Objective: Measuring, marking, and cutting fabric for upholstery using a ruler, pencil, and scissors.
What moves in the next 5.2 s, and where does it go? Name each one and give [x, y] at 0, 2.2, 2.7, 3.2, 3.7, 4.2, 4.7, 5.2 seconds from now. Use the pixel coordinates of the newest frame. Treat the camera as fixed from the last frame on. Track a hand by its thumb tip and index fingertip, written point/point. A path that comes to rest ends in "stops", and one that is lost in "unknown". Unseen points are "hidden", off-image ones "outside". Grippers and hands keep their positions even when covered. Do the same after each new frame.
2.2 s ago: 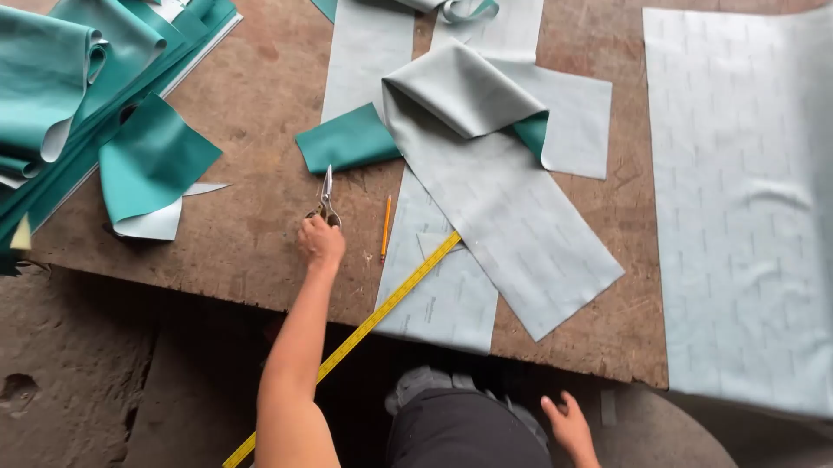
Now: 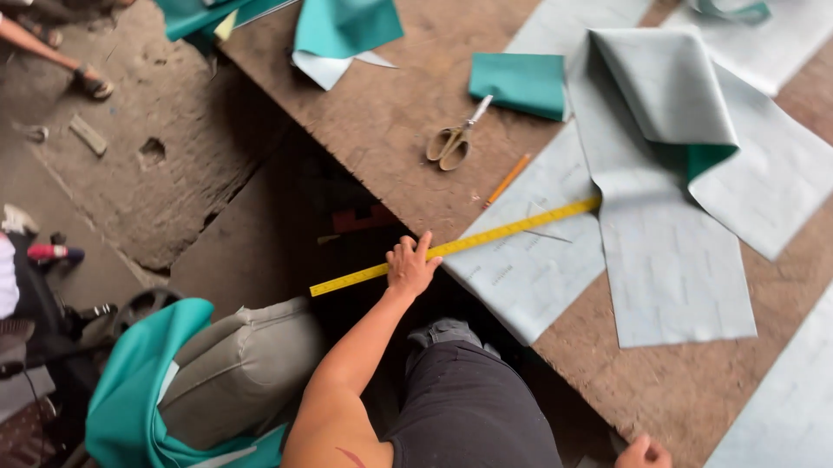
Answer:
black tape measure with green blade: hidden [564, 412] outside outside outside outside outside outside
left hand: [439, 259]/[428, 234] [538, 428]/[567, 397] outside outside outside outside outside outside
right hand: [650, 433]/[653, 440] outside unknown

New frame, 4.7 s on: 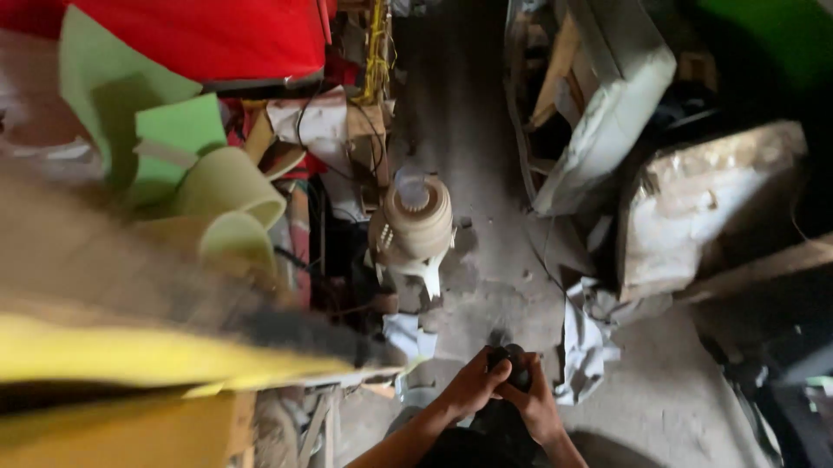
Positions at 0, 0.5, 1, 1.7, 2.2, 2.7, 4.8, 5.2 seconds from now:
black tape measure with green blade: [509, 367] [540, 159] [511, 53] outside outside outside outside outside
left hand: [511, 360]/[508, 359] [551, 160]/[538, 164] [506, 47]/[499, 52] outside outside outside unknown
right hand: [497, 382]/[511, 361] [552, 175]/[543, 159] [511, 65]/[504, 57] outside outside outside outside outside

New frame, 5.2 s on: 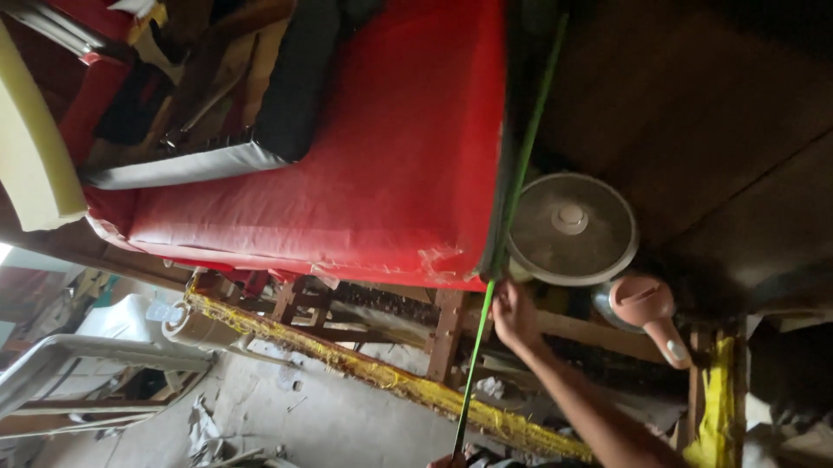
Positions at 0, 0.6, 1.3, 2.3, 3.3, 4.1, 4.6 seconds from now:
black tape measure with green blade: [474, 371] [499, 419] [492, 426] [476, 437] [500, 441] [492, 442] [472, 448]
left hand: [472, 459]/[471, 457] [508, 435]/[512, 445] [500, 432]/[507, 442] [506, 453]/[504, 449] [505, 414]/[515, 438] [497, 416]/[503, 440] [478, 415]/[487, 436]
right hand: [499, 297]/[494, 298] [517, 262]/[514, 238] [509, 227]/[511, 217] [508, 240]/[512, 215] [488, 278]/[485, 213] [488, 272]/[490, 220] [478, 270]/[479, 221]

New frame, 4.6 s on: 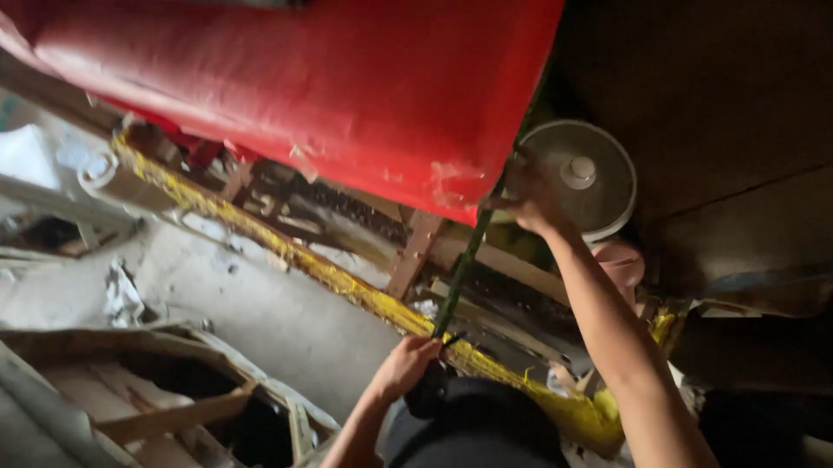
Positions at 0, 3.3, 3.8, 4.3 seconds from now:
black tape measure with green blade: [429, 371] [111, 120] [116, 113] [150, 122]
left hand: [439, 342]/[443, 361] [114, 106]/[105, 108] [123, 105]/[119, 91] [148, 108]/[143, 101]

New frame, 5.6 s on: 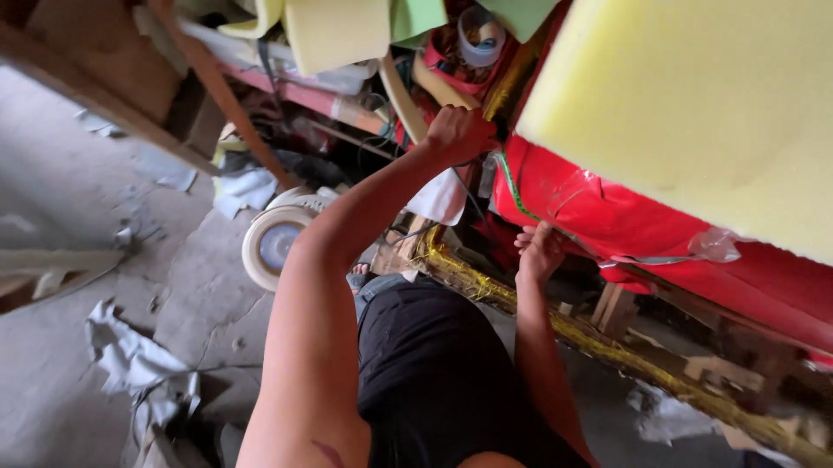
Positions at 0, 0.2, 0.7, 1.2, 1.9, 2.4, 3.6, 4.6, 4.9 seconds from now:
black tape measure with green blade: [492, 140] [499, 137] [517, 141] [517, 142] [516, 144] [515, 146] [445, 235] [429, 433] [443, 449]
left hand: [499, 144]/[479, 138] [510, 146]/[493, 140] [530, 151]/[514, 143] [532, 151]/[518, 144] [523, 143]/[513, 141] [524, 141]/[514, 145] [473, 215]/[455, 204] [461, 436]/[445, 424] [491, 466]/[471, 442]
right hand: [549, 220]/[525, 227] [550, 219]/[524, 227] [553, 219]/[525, 226] [552, 219]/[527, 226] [551, 212]/[522, 221] [549, 210]/[521, 218] [544, 245]/[539, 249] [518, 400]/[516, 401] [528, 424]/[525, 424]

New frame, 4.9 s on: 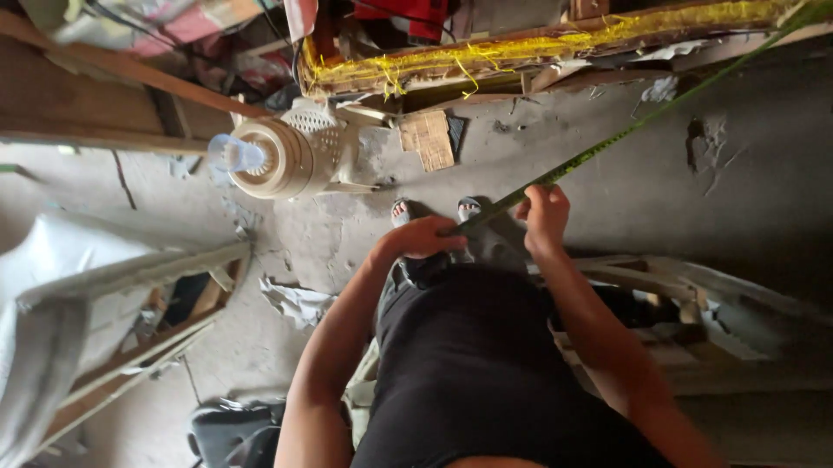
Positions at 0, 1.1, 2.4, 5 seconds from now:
black tape measure with green blade: [432, 251] [452, 250] [447, 257] [348, 271]
left hand: [467, 242]/[461, 234] [461, 258]/[456, 236] [461, 261]/[464, 252] [353, 269]/[361, 257]
right hand: [529, 192]/[530, 193] [532, 196]/[534, 199] [563, 171]/[557, 172] [374, 213]/[367, 208]

